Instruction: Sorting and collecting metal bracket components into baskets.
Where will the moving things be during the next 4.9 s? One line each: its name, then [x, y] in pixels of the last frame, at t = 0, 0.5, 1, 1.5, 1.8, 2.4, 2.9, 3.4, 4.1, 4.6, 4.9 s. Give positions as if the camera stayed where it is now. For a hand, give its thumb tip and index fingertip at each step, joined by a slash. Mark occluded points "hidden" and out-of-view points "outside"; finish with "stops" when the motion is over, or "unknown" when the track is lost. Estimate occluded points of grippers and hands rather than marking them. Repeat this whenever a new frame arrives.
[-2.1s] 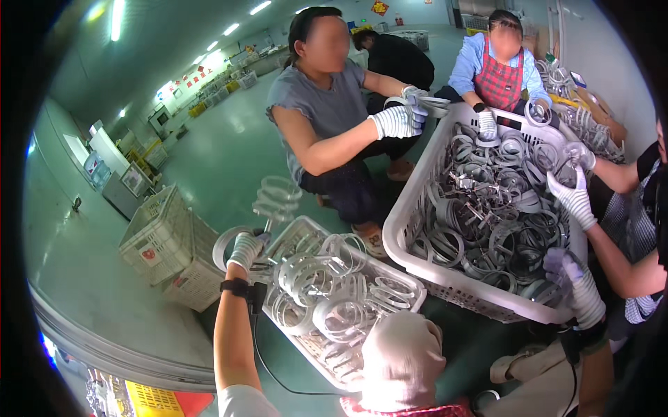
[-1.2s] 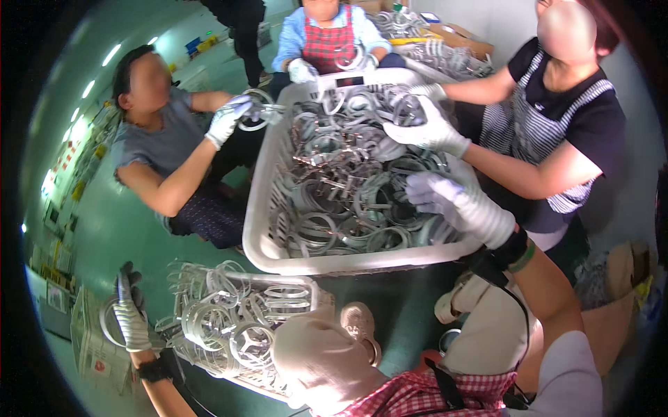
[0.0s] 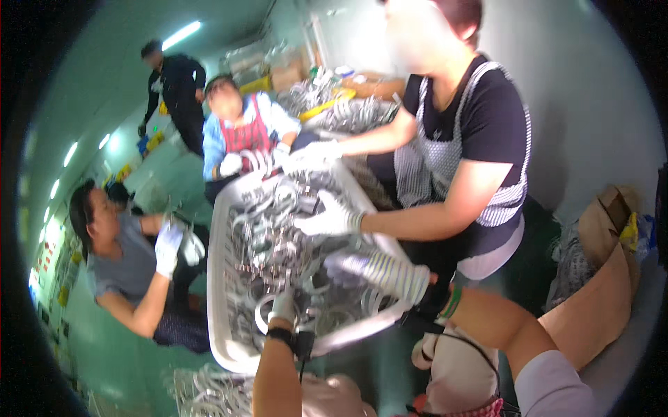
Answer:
stack of white metal rings: [274, 313] [289, 253] [269, 262] [272, 280] [297, 237] [267, 286] [264, 284] [290, 293] [285, 270] [278, 277] [282, 280]
metal bracket with white rings: hidden hidden hidden [309, 265] [315, 252] [316, 239] [317, 256] [347, 258] [355, 249] [327, 269] [332, 254]
left hand: [307, 283]/[312, 285] [264, 260]/[274, 259] [260, 263]/[263, 265] [271, 252]/[279, 245] [274, 254]/[288, 248] [277, 276]/[277, 269] [292, 277]/[296, 276] [319, 304]/[316, 302] [322, 285]/[320, 272] [294, 278]/[294, 267] [309, 276]/[315, 272]
right hand: [356, 253]/[346, 258] [361, 258]/[357, 251] [319, 300]/[308, 278] [325, 282]/[320, 275] [334, 268]/[335, 260] [338, 256]/[334, 241] [331, 274]/[329, 272] [358, 262]/[355, 256] [370, 259]/[366, 249] [343, 289]/[341, 281] [342, 277]/[341, 268]

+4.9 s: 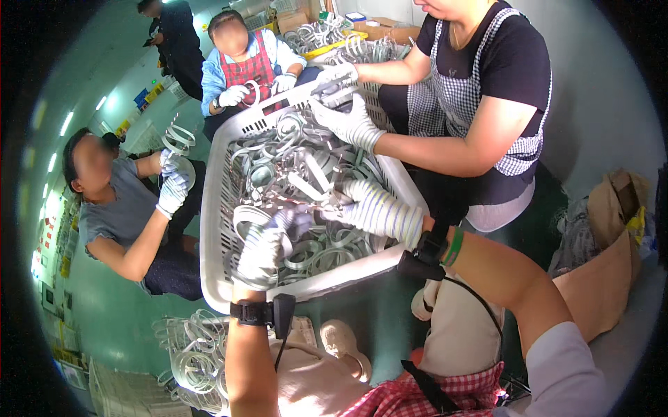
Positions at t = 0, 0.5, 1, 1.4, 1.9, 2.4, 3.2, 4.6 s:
stack of white metal rings: [256, 223] [265, 227] [229, 250] [220, 253] [251, 235] [259, 224] [238, 210] [230, 211]
metal bracket with white rings: [313, 188] [306, 222] [300, 211] [291, 214] [300, 180] [309, 166] [294, 181] [299, 192]
left hand: [286, 216]/[294, 211] [293, 215]/[304, 205] [237, 210]/[241, 209] [229, 220]/[232, 216] [270, 228]/[280, 223] [298, 226]/[303, 223] [250, 216]/[269, 209] [284, 230]/[270, 211]
right hand: [326, 214]/[324, 205] [321, 244]/[312, 236] [332, 246]/[329, 241] [325, 260]/[334, 253] [322, 217]/[315, 210] [313, 190]/[306, 178] [311, 169]/[303, 165] [357, 190]/[349, 186]

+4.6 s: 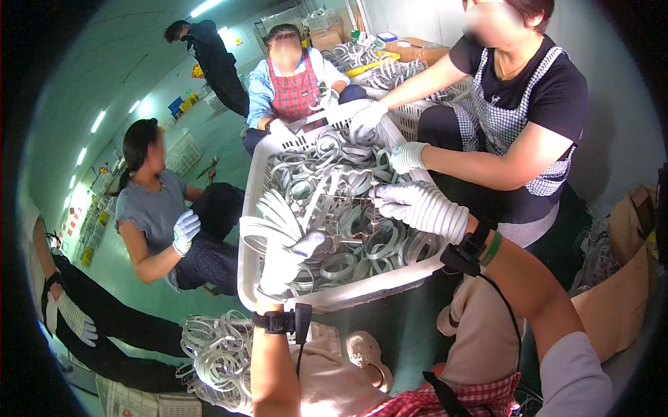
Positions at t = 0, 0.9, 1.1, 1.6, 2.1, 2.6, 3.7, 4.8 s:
stack of white metal rings: [271, 222] [270, 222] [267, 222] [262, 235] [278, 225] [270, 229] [264, 232] [275, 246]
metal bracket with white rings: [334, 208] [335, 201] [331, 202] [332, 190] [330, 200] [326, 205] [329, 209] [344, 213]
left hand: [319, 241]/[307, 224] [323, 235]/[312, 217] [320, 234]/[308, 220] [311, 224]/[285, 204] [337, 237]/[316, 216] [325, 243]/[299, 214] [326, 241]/[301, 215] [324, 231]/[324, 218]
right hand: [385, 208]/[378, 205] [382, 207]/[373, 195] [380, 208]/[372, 193] [375, 200]/[367, 210] [359, 221]/[350, 229] [351, 218]/[346, 230] [356, 218]/[343, 239] [369, 198]/[360, 187]

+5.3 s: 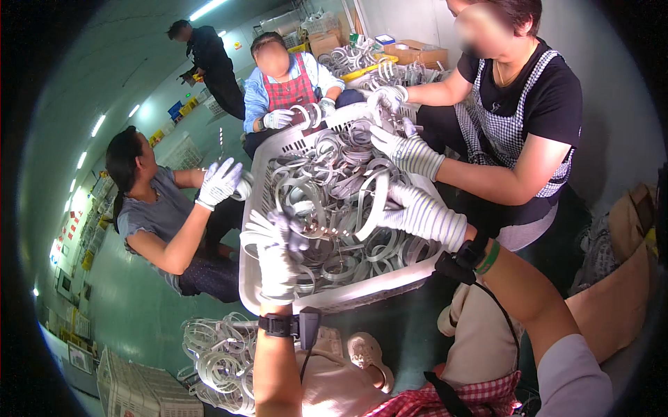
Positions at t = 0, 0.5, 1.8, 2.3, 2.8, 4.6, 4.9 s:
stack of white metal rings: [266, 234] [258, 231] [282, 227] [295, 219] [293, 223] [269, 246] [257, 258]
metal bracket with white rings: [339, 208] [338, 215] hidden hidden hidden [350, 192] [340, 213]
left hand: [281, 223]/[290, 222] [290, 225]/[295, 220] [325, 227]/[312, 197] [321, 224]/[321, 219] [335, 232]/[329, 224] [315, 239]/[303, 219] [306, 244]/[292, 231]
right hand: [376, 217]/[368, 201] [378, 225]/[377, 213] [360, 202]/[359, 210] unknown

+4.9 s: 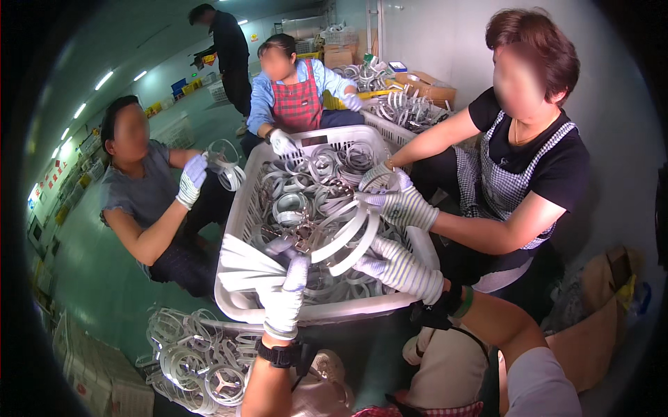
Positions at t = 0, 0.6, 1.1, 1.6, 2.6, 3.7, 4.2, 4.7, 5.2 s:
stack of white metal rings: [250, 266] [253, 262] [268, 262] [263, 259] [328, 268] [265, 255] [243, 248] [249, 256] [250, 265]
metal bracket with white rings: [340, 236] [336, 229] [335, 246] [337, 244] [402, 228] [412, 207] [329, 242] [336, 232] [340, 235]
left hand: [303, 261]/[291, 245] [314, 256]/[286, 228] [337, 273]/[307, 240] [322, 268]/[305, 251] [360, 301]/[364, 296] [308, 269]/[306, 259] [279, 248]/[282, 241] [307, 267]/[297, 249] [308, 269]/[302, 249]
right hand: [357, 264]/[346, 244] [361, 251]/[358, 243] [366, 268]/[362, 248] [358, 268]/[349, 254] [368, 266]/[362, 250] [404, 227]/[379, 218] [372, 262]/[369, 247] [378, 254]/[371, 245] [378, 255]/[370, 247]

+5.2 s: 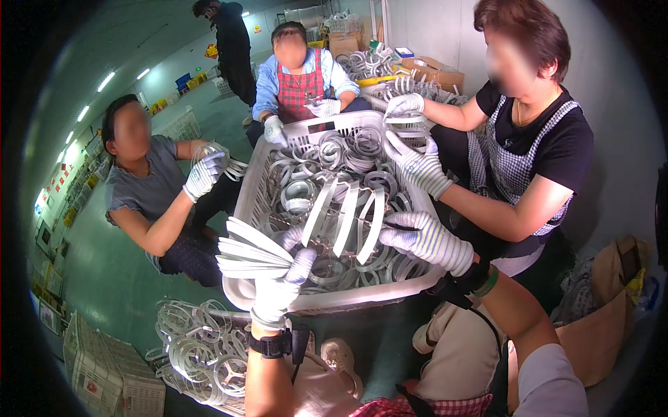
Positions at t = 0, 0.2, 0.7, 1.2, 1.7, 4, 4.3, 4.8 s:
stack of white metal rings: [254, 251] [255, 253] [260, 253] [276, 261] [293, 257] outside outside outside
metal bracket with white rings: [343, 219] [346, 219] [350, 218] [380, 180] [344, 174] [208, 400] [226, 407] [226, 407]
left hand: [312, 254]/[305, 234] [317, 257]/[307, 235] [329, 249]/[322, 220] [318, 254]/[324, 248] [344, 254]/[351, 244] [233, 404]/[229, 404] outside outside
right hand: [384, 239]/[375, 232] [385, 241]/[378, 234] [389, 231]/[385, 243] [383, 226]/[367, 224] [375, 235]/[353, 224] [374, 258]/[362, 258] [373, 262]/[362, 264] [373, 269]/[363, 271]

